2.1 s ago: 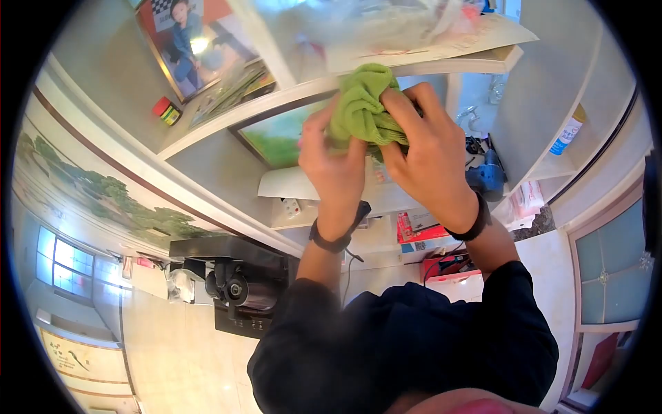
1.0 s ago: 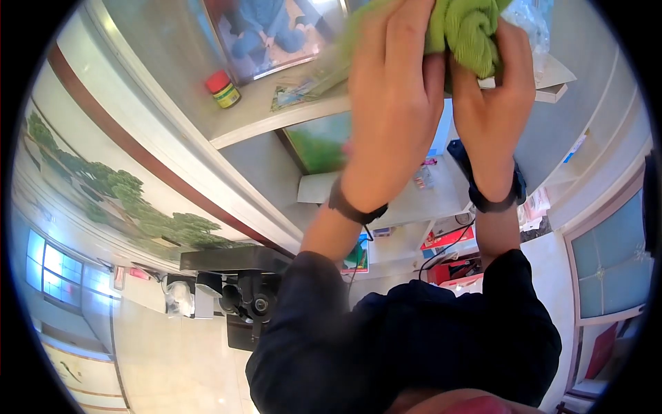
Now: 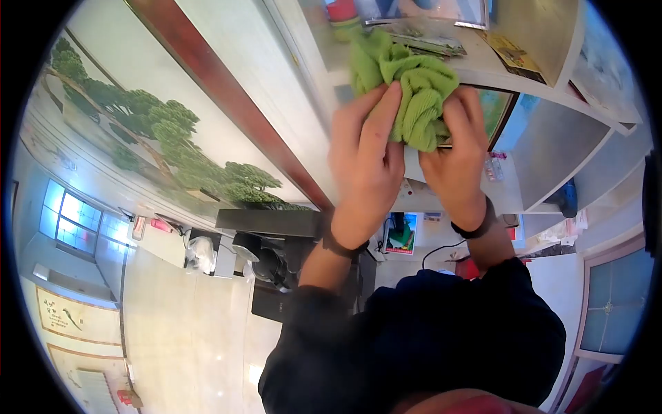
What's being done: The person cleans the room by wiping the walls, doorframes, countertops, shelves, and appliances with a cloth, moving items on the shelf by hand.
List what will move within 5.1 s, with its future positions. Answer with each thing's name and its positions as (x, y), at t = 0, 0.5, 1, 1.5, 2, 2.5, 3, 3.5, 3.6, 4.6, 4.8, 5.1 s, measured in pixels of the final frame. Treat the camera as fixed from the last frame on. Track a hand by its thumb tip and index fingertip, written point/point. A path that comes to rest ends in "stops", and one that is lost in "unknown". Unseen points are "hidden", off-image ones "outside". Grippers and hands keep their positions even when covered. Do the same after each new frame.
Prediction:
green cleaning cloth: (409, 91) (407, 142) (474, 200) (477, 256) (467, 321) (444, 302) (436, 287) (435, 289) (435, 289) (450, 297) (483, 312) (510, 332)
small round silver metal object: hidden hidden (430, 275) (430, 275) (430, 275) (430, 275) (430, 275) (431, 276) (430, 275) (434, 288) (456, 295) (511, 275)
left hand: (385, 128)/(396, 82) (401, 157)/(393, 129) (462, 205)/(471, 185) (467, 266)/(475, 248) (462, 328)/(467, 318) (431, 293)/(431, 291) (420, 267)/(417, 262) (431, 278)/(431, 274) (431, 278)/(431, 274) (435, 289)/(436, 285) (461, 296)/(462, 290) (514, 280)/(521, 271)
right hand: (425, 124)/(427, 94) (428, 165)/(428, 145) (476, 215)/(487, 195) (478, 269)/(487, 252) (461, 327)/(475, 304) (443, 304)/(448, 301) (435, 287)/(438, 286) (432, 283)/(435, 276) (431, 283)/(435, 276) (449, 294)/(451, 289) (482, 308)/(486, 304) (510, 327)/(515, 320)

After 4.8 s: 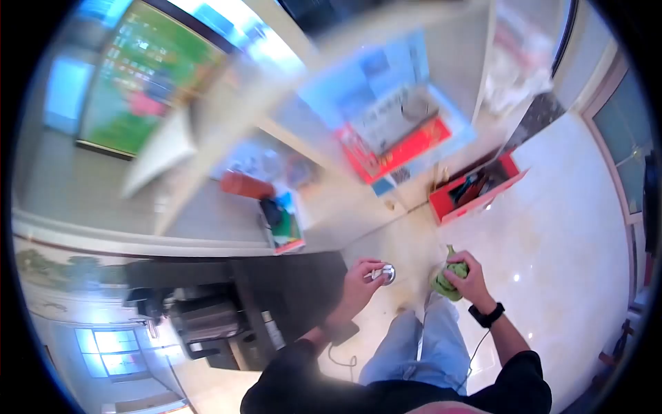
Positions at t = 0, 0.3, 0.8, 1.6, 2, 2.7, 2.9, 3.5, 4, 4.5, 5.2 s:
green cleaning cloth: (450, 278) (466, 352) (487, 365) (536, 285) (546, 270) (551, 284) (556, 281) (513, 232) (366, 120) outside hidden
small round silver metal object: (385, 274) (287, 254) hidden outside outside outside hidden hidden hidden hidden hidden
left hand: (387, 275)/(383, 265) (261, 281)/(229, 251) unknown
right hand: (445, 274)/(450, 263) (462, 343)/(473, 322) (481, 352)/(495, 327) (530, 272)/(533, 247) (542, 251)/(543, 234) (554, 260)/(554, 246) (559, 257)/(559, 244) (523, 241)/(523, 223) (369, 82)/(374, 51) unknown

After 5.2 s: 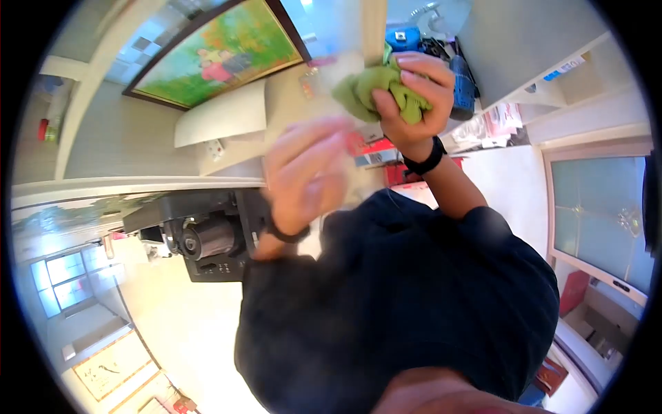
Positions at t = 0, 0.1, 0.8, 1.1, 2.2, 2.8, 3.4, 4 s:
green cleaning cloth: (383, 93) (385, 92) (390, 77) (379, 117) (258, 165) (192, 194) (141, 189) (152, 187)
left hand: (344, 144)/(331, 117) (363, 130)/(353, 98) (376, 101)/(359, 75) (370, 133)/(363, 113) (250, 174)/(240, 166) (201, 197)/(185, 194) (149, 196)/(131, 198) (159, 196)/(143, 196)
right hand: (363, 89)/(401, 73) (366, 95)/(404, 77) (380, 90)/(406, 54) (375, 129)/(383, 108) (260, 177)/(250, 159) (201, 207)/(184, 194) (148, 192)/(137, 180) (161, 190)/(152, 179)

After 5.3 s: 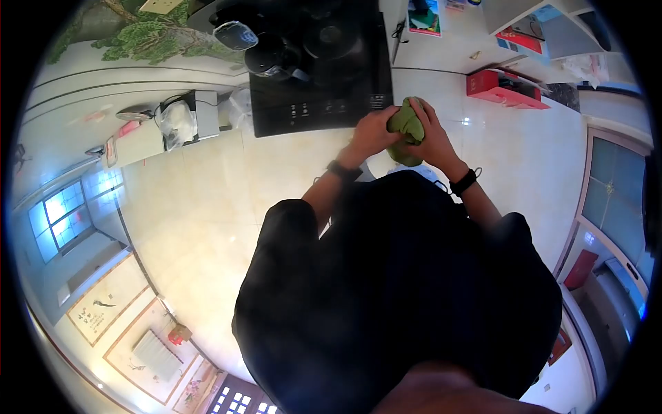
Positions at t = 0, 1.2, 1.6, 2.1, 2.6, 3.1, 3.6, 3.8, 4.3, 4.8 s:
green cleaning cloth: (405, 131) (322, 124) (361, 113) (334, 132) (298, 113) (308, 128) (249, 107) (245, 98) (252, 138) (224, 142)
left hand: (404, 135)/(399, 112) (319, 125)/(321, 111) (355, 116)/(357, 97) (331, 137)/(334, 117) (293, 116)/(290, 104) (309, 134)/(307, 118) (246, 111)/(244, 101) (245, 100)/(244, 91) (250, 142)/(249, 129) (219, 146)/(221, 134)
right hand: (407, 142)/(411, 100) (330, 125)/(317, 107) (366, 117)/(359, 97) (346, 131)/(336, 119) (303, 110)/(294, 101) (318, 123)/(311, 115) (254, 104)/(248, 96) (249, 95)/(244, 89) (257, 137)/(251, 128) (229, 149)/(223, 132)

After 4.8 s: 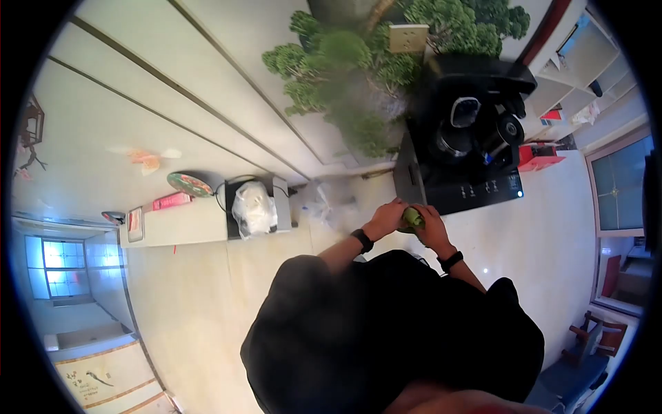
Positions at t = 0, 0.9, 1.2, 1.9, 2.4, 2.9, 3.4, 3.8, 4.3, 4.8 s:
green cleaning cloth: (413, 217) (254, 84) (270, 49) (323, 79) (212, 79) (193, 123) (173, 126) (202, 113) (157, 105) (236, 114)
left hand: (407, 222)/(407, 209) (250, 97)/(240, 77) (260, 61)/(253, 43) (305, 88)/(311, 68) (207, 93)/(197, 75) (194, 130)/(185, 120) (174, 133)/(167, 125) (194, 120)/(189, 109) (155, 110)/(144, 100) (225, 122)/(225, 110)
right hand: (417, 225)/(416, 206) (270, 86)/(245, 72) (284, 52)/(261, 36) (332, 85)/(322, 69) (225, 84)/(207, 70) (201, 125)/(188, 116) (182, 129)/(165, 120) (218, 116)/(202, 102) (167, 101)/(153, 91) (245, 118)/(236, 106)

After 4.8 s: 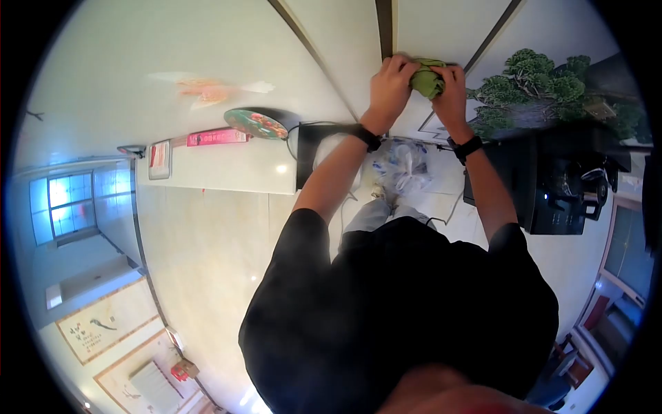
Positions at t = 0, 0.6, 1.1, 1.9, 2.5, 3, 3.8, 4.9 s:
green cleaning cloth: (428, 78) (352, 46) (242, 121) (253, 177) (278, 186) (271, 173) (264, 164) (221, 181)
left hand: (407, 80)/(417, 65) (331, 56)/(333, 35) (238, 126)/(234, 114) (248, 181)/(249, 173) (271, 189)/(273, 181) (266, 175)/(268, 167) (260, 166)/(260, 159) (218, 181)/(219, 176)
right hand: (433, 87)/(432, 68) (363, 54)/(354, 31) (252, 126)/(240, 114) (255, 178)/(252, 170) (283, 192)/(281, 182) (274, 175)/(274, 167) (267, 165)/(267, 160) (225, 179)/(226, 176)

